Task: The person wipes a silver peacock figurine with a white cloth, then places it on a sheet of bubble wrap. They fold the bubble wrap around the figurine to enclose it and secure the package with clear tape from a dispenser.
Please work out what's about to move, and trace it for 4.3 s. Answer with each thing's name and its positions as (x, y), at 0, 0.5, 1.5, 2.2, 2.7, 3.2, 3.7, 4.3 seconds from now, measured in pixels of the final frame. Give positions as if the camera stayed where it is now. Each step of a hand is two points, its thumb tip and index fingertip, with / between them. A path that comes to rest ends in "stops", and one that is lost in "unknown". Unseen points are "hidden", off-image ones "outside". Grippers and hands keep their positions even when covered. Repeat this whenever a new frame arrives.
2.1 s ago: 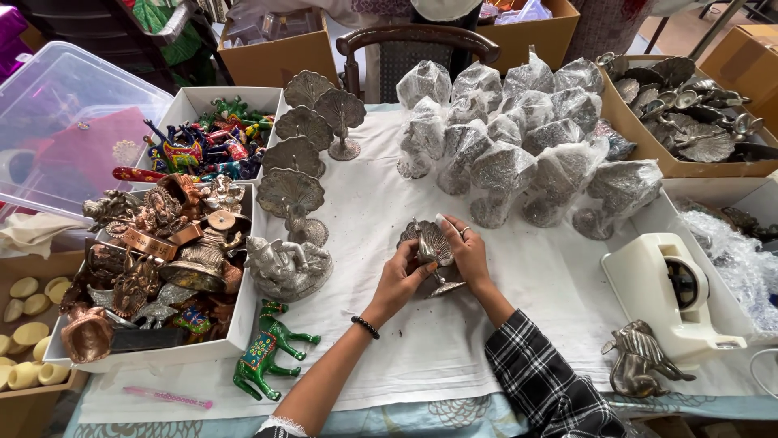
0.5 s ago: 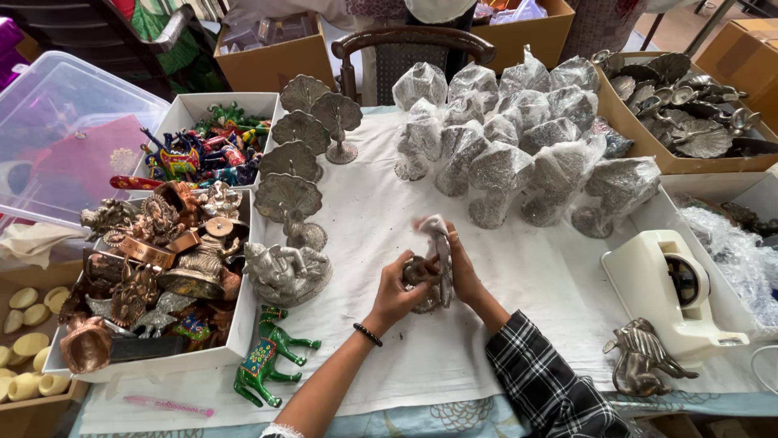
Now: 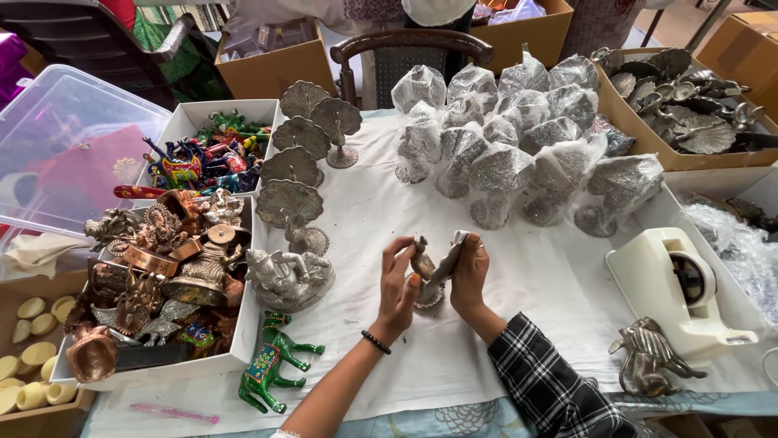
silver peacock figurine: (435, 273) (417, 263) (416, 258) (431, 253) (419, 242) (441, 246) (412, 235) (410, 253)
white wiping cloth: (461, 237) (453, 243) (432, 261) (424, 241) (407, 248) (431, 229) (401, 256) (426, 246)
left hand: (415, 275)/(417, 241) (373, 258)/(385, 252) (412, 267)/(376, 228) (437, 277)/(411, 226) (416, 263)/(405, 228) (431, 285)/(415, 229) (390, 253)/(406, 232) (358, 243)/(388, 232)
right hand: (477, 236)/(455, 246) (447, 244)/(447, 236) (441, 261)/(418, 241) (435, 251)/(432, 217) (411, 264)/(413, 237) (425, 261)/(436, 217) (406, 276)/(400, 246) (433, 254)/(421, 237)

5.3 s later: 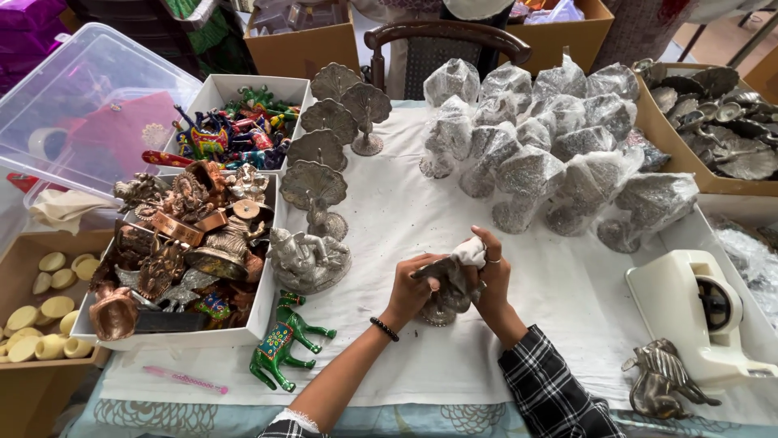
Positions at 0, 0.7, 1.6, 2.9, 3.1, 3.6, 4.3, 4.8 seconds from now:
silver peacock figurine: (446, 286) (447, 247) (447, 259) (467, 283) (464, 283) (459, 278) (432, 250) (444, 265)
white wiping cloth: (470, 253) (477, 237) (475, 243) (488, 248) (489, 255) (488, 253) (480, 248) (430, 269)
left hand: (448, 286)/(448, 263) (446, 263)/(411, 220) (435, 255)/(434, 240) (454, 271)/(456, 260) (450, 267)/(461, 266) (438, 259)/(453, 260) (414, 252)/(431, 251) (432, 265)/(446, 270)
right hand: (459, 255)/(477, 229) (479, 250)/(486, 219) (475, 256)/(468, 227) (501, 248)/(485, 238) (502, 235)/(487, 251) (501, 234)/(474, 247) (478, 241)/(483, 256) (430, 288)/(422, 267)

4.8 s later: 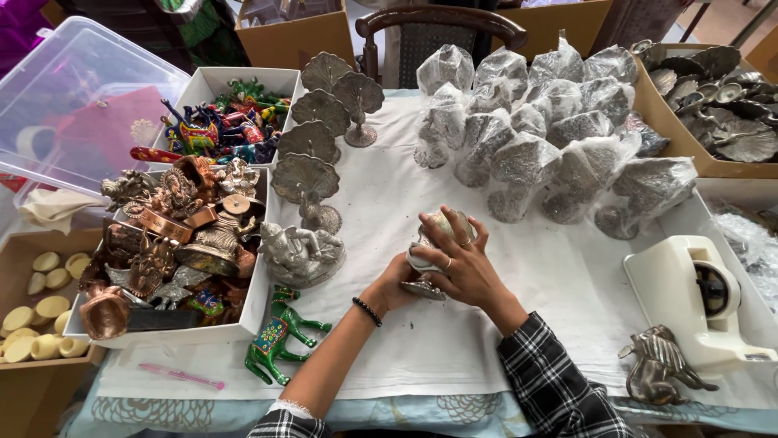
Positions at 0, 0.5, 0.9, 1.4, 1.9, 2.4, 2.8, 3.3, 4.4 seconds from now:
silver peacock figurine: (435, 249) (441, 278) (448, 272) (422, 232) (418, 235) (406, 222) (407, 226) (402, 230) (453, 202)
white wiping cloth: (421, 254) (443, 280) (480, 239) (446, 270) (453, 234) (409, 254) (414, 250) (443, 264) (637, 253)
left hand: (424, 250)/(438, 255) (443, 256)/(454, 252) (442, 253)/(453, 253) (420, 241)/(409, 224) (397, 228)/(411, 226) (389, 225)/(416, 221) (398, 228)/(418, 223) (404, 231)/(409, 220) (421, 228)/(415, 215)
right hand: (420, 274)/(412, 252) (428, 274)/(439, 272) (497, 212)/(479, 207) (457, 225)/(434, 218) (459, 239)/(455, 226) (423, 273)/(410, 270) (426, 258)/(422, 250) (443, 257)/(439, 248) (547, 254)/(539, 232)

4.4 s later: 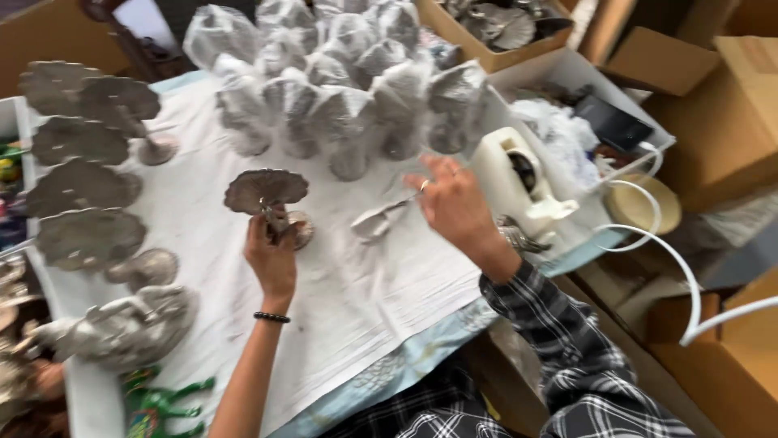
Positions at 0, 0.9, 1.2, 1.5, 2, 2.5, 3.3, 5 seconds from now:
silver peacock figurine: (272, 207) (305, 196) stops
small crumpled bubble wrap piece: hidden (602, 332) (574, 306) (578, 305) hidden hidden hidden hidden
clear bubble wrap sheet: hidden hidden hidden hidden hidden (568, 352) (539, 312) (357, 280)
left hand: (293, 221)/(280, 211) (439, 284)/(430, 267) (580, 300)/(585, 263) (558, 292)/(567, 260) (441, 261)/(448, 254) (475, 284)/(478, 276) (522, 259)/(531, 242) (318, 281)/(307, 255)
right hand: (420, 201)/(404, 182) (605, 327)/(603, 316) (604, 327)/(610, 262) (615, 302)/(602, 286) (544, 379)/(534, 365) (572, 319)/(571, 307) (571, 352)/(570, 314) unknown

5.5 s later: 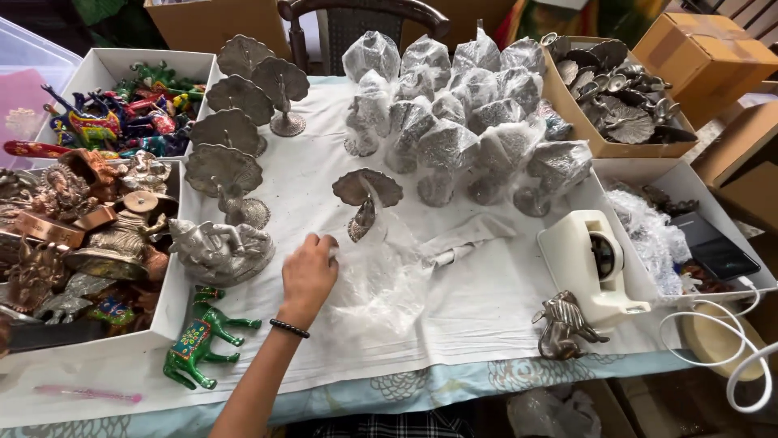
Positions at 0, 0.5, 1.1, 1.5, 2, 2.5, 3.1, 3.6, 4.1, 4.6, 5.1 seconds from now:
silver peacock figurine: (366, 201) (366, 201) (366, 201) (366, 201) (366, 201) (463, 193) (497, 206) stops
white wiping cloth: (468, 241) (468, 241) (468, 241) (454, 251) (528, 228) (537, 244) stops
clear bubble wrap sheet: (379, 280) (376, 291) (379, 284) (380, 292) (341, 283) (367, 264) (381, 251) (382, 248) (372, 233) stops
left hand: (332, 261)/(334, 246) (360, 274)/(368, 265) (362, 282)/(369, 276) (362, 283)/(367, 276) (326, 259)/(310, 251) (373, 258)/(356, 220) (373, 221)/(373, 210) (360, 222)/(359, 203) (361, 221)/(354, 196) (359, 219)/(353, 195) (365, 234)/(370, 212)

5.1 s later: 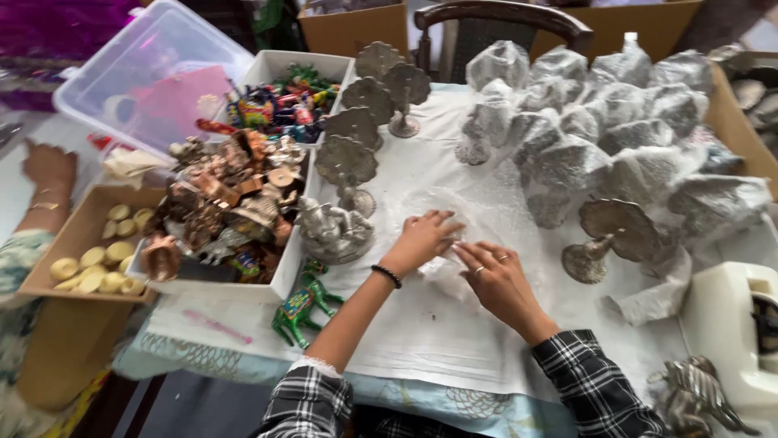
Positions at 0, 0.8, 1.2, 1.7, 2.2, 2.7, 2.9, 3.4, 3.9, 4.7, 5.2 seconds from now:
clear bubble wrap sheet: (459, 243) (450, 245) (457, 252) (455, 250) (455, 249) (455, 248) (446, 248) (453, 238) (447, 239) stops
left hand: (453, 242)/(461, 222) (443, 230)/(459, 216) (464, 281)/(463, 249) (458, 272)/(457, 263) (457, 273)/(457, 265) (452, 269)/(453, 263) (448, 263)/(447, 258) (441, 249)/(438, 243) (443, 251)/(440, 245) (443, 257)/(441, 252) (442, 258)/(442, 253)
right hand: (464, 272)/(462, 248) (463, 278)/(473, 244) (473, 275)/(492, 230) (467, 279)/(463, 261) (465, 286)/(462, 273) (467, 288)/(462, 280) (466, 294)/(461, 287) (454, 320)/(453, 312) (321, 361)/(314, 352) (243, 383)/(237, 384) (234, 377)/(232, 374)

